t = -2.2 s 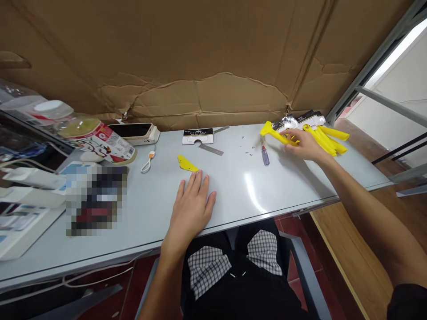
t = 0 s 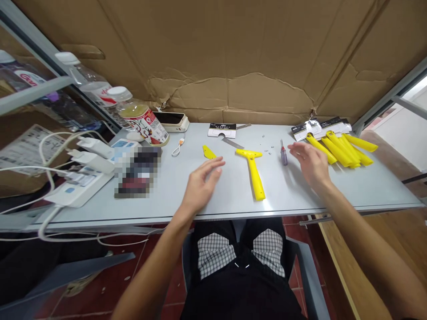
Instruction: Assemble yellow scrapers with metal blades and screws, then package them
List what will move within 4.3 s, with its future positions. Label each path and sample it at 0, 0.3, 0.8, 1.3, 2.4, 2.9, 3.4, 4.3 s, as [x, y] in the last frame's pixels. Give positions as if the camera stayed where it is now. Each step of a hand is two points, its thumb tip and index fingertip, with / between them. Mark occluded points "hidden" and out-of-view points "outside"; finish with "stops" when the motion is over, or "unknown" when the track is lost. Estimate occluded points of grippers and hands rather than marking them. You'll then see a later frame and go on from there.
yellow clamp plate: [209, 153] [210, 154] [220, 151] stops
screwdriver with translucent purple handle: [284, 156] [284, 156] [276, 157] [272, 158] [272, 158] [288, 190] [277, 154] [268, 157]
screwdriver shaft with red collar: [282, 147] [282, 147] [282, 147] [282, 147] [282, 147] [282, 147] [271, 149] [257, 154]
left hand: [221, 168]/[226, 164] [196, 140]/[202, 137] [198, 128]/[212, 127] [201, 133]/[215, 133] [217, 141]/[220, 142] [220, 141]/[222, 142] [222, 145]/[225, 147] [234, 150]/[238, 143]
right hand: [302, 145]/[295, 146] [294, 132]/[290, 134] [294, 126]/[277, 130] [295, 125]/[275, 134] [271, 159]/[280, 163] [286, 191]/[280, 187] [275, 150]/[273, 145] [266, 160]/[256, 142]

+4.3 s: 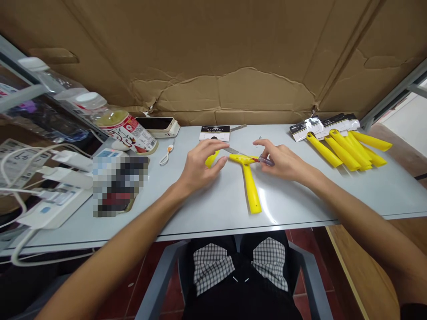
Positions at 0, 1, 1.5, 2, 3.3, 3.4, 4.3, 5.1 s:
screwdriver with translucent purple handle: [266, 162] [260, 164] [259, 170] [259, 172] [281, 165] [281, 165] [270, 170] [288, 159]
screwdriver shaft with red collar: [254, 159] [235, 159] [243, 167] [244, 168] [273, 155] [273, 155] [262, 157] [278, 154]
left hand: [226, 157]/[230, 149] [221, 156]/[224, 160] [233, 164]/[237, 166] [235, 165]/[230, 164] [187, 131]/[197, 135] [187, 132]/[198, 135] [211, 147]/[214, 146] [218, 155]/[219, 159]
right hand: [264, 165]/[252, 146] [257, 170]/[252, 156] [252, 174]/[246, 163] [252, 176]/[245, 168] [297, 131]/[288, 138] [302, 130]/[290, 135] [271, 161]/[271, 156] [282, 162]/[280, 161]

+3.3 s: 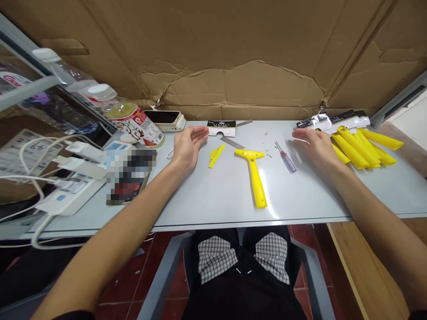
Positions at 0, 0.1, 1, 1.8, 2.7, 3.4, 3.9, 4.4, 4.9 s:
yellow scraper handle: [256, 179] [256, 179] [256, 179] [256, 179] [256, 180] [256, 175] [240, 181] [242, 180] [241, 187]
metal scraper blade: [232, 142] [232, 142] [232, 142] [232, 142] [236, 142] [242, 143] [243, 143] [245, 138] [241, 142]
screwdriver with translucent purple handle: [288, 161] [288, 161] [276, 166] [294, 156] hidden hidden hidden [297, 166] hidden
screwdriver shaft with red collar: [280, 150] [280, 150] [268, 153] [284, 151] hidden hidden hidden hidden hidden
left hand: [194, 125]/[204, 129] [194, 126]/[205, 129] [217, 141]/[221, 140] [224, 150]/[225, 154] [239, 157]/[239, 154] [237, 151]/[235, 146] [233, 150]/[233, 146] [231, 151]/[232, 147] [234, 155]/[234, 150]
right hand: [305, 127]/[295, 134] [310, 126]/[297, 131] [277, 157]/[277, 152] [288, 158]/[285, 158] [245, 146]/[246, 146] [254, 150]/[254, 149] [255, 150]/[253, 147] [254, 146]/[256, 146] [255, 150]/[257, 150]

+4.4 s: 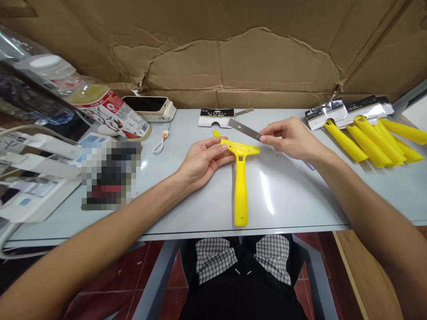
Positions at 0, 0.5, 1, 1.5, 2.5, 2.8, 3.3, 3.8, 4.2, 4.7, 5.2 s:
yellow scraper handle: [241, 182] [242, 193] [243, 191] [243, 192] [245, 194] [245, 197] [249, 200] [250, 196] [252, 198] [251, 196] [258, 188]
metal scraper blade: [245, 130] [241, 135] [238, 140] [239, 142] [237, 146] [238, 149] [238, 152] [239, 150] [239, 151] [237, 150] [242, 143]
left hand: [229, 145]/[229, 140] [231, 151]/[233, 144] [231, 150]/[232, 144] [233, 151]/[232, 143] [234, 151]/[232, 144] [229, 147]/[230, 149] [230, 154]/[223, 142] [228, 152]/[219, 141] [231, 155]/[233, 153] [231, 153]/[233, 156] [220, 140]/[221, 140]
right hand: [256, 139]/[258, 140] [257, 144]/[260, 144] [256, 148]/[257, 147] [255, 152]/[256, 149] [252, 153]/[255, 153] [250, 155]/[254, 154] [252, 154]/[250, 139] [253, 150]/[256, 138] [254, 152]/[256, 140] [251, 150]/[253, 143] [256, 145]/[262, 133]

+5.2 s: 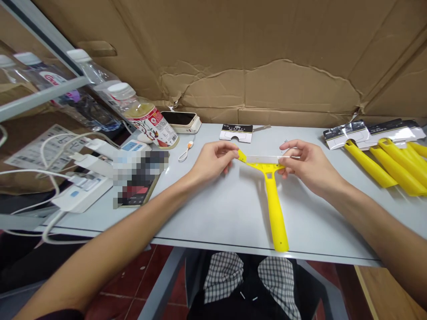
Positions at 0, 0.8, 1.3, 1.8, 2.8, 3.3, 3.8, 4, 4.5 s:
yellow scraper handle: [274, 204] [278, 197] [278, 197] [277, 202] [269, 206] stops
yellow clamp plate: [242, 156] [232, 160] [235, 145] [263, 167] stops
left hand: [240, 154]/[240, 153] [231, 161]/[234, 163] [233, 145]/[237, 144] [250, 163]/[246, 159] [253, 161]/[248, 161] [255, 163]/[246, 153] [253, 162]/[254, 167] [253, 163]/[253, 168] [250, 164]/[250, 170]
right hand: [275, 161]/[281, 150] [280, 156]/[285, 145] [280, 156]/[285, 145] [277, 159]/[281, 148] [278, 150]/[273, 158] [272, 163]/[274, 155] [274, 162]/[276, 153] [272, 164]/[275, 153] [304, 149]/[299, 147]

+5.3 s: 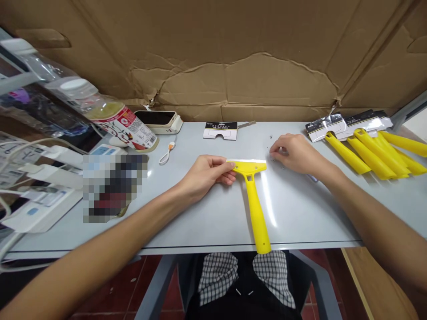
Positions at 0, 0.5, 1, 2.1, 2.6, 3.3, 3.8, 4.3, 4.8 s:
yellow scraper handle: [256, 206] [262, 215] [263, 213] [238, 195] [235, 189] [230, 189] [218, 190] [215, 192] [220, 197]
yellow clamp plate: [249, 167] [249, 174] [251, 173] [251, 159] [252, 158] [252, 158] [243, 156] [242, 156] [243, 162]
metal scraper blade: [248, 161] [249, 166] [248, 165] [253, 152] [254, 150] [249, 149] [246, 149] [244, 149] [245, 153]
small silver screw: [272, 157] [244, 171] [244, 172] hidden hidden hidden [235, 153] [233, 153] [238, 159]
left hand: [238, 163]/[237, 171] [246, 168]/[246, 178] [244, 167]/[245, 177] [249, 184]/[248, 156] [251, 179]/[248, 151] [246, 184]/[252, 162] [235, 184]/[230, 180] [231, 185]/[227, 183] [237, 192]/[235, 190]
right hand: [274, 154]/[271, 157] [247, 170]/[244, 175] [260, 163]/[248, 163] [257, 158]/[262, 152] [257, 158]/[264, 152] [262, 138]/[262, 151] [280, 152]/[279, 150] [281, 172]/[283, 172] [261, 171]/[252, 165]

